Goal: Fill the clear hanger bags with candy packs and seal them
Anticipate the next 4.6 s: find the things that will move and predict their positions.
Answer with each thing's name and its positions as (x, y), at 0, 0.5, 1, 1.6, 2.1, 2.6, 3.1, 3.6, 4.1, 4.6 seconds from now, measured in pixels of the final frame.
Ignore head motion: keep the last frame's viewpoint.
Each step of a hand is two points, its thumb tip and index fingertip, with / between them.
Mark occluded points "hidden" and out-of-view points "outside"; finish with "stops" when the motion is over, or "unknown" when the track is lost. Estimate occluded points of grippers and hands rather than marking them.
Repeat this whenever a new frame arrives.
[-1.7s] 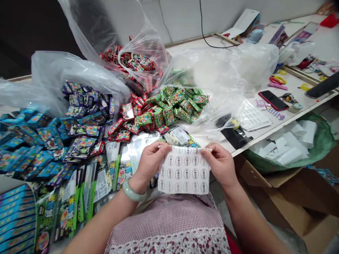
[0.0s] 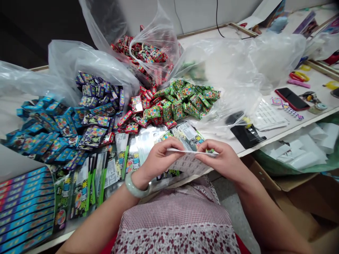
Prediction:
white sheet of oval stickers: (191, 162) (190, 163) (186, 168) (185, 166) (184, 173) (184, 164) (188, 159) (190, 159) (198, 154) (209, 150)
left hand: (185, 153)/(185, 154) (185, 152)/(184, 152) (182, 150)/(181, 153) (182, 151)/(183, 153) (183, 150)/(180, 157) (176, 148)/(176, 152) (177, 146)/(175, 144) (182, 144)/(180, 144) (189, 142)/(189, 142) (203, 169)/(206, 163)
right hand: (196, 156)/(198, 157) (196, 154)/(198, 155) (194, 150)/(195, 149) (189, 150)/(188, 147) (188, 150)/(187, 142) (197, 154)/(196, 138) (198, 146)/(201, 147) (200, 149)/(203, 151) (216, 144)/(217, 145) (221, 141)/(220, 140)

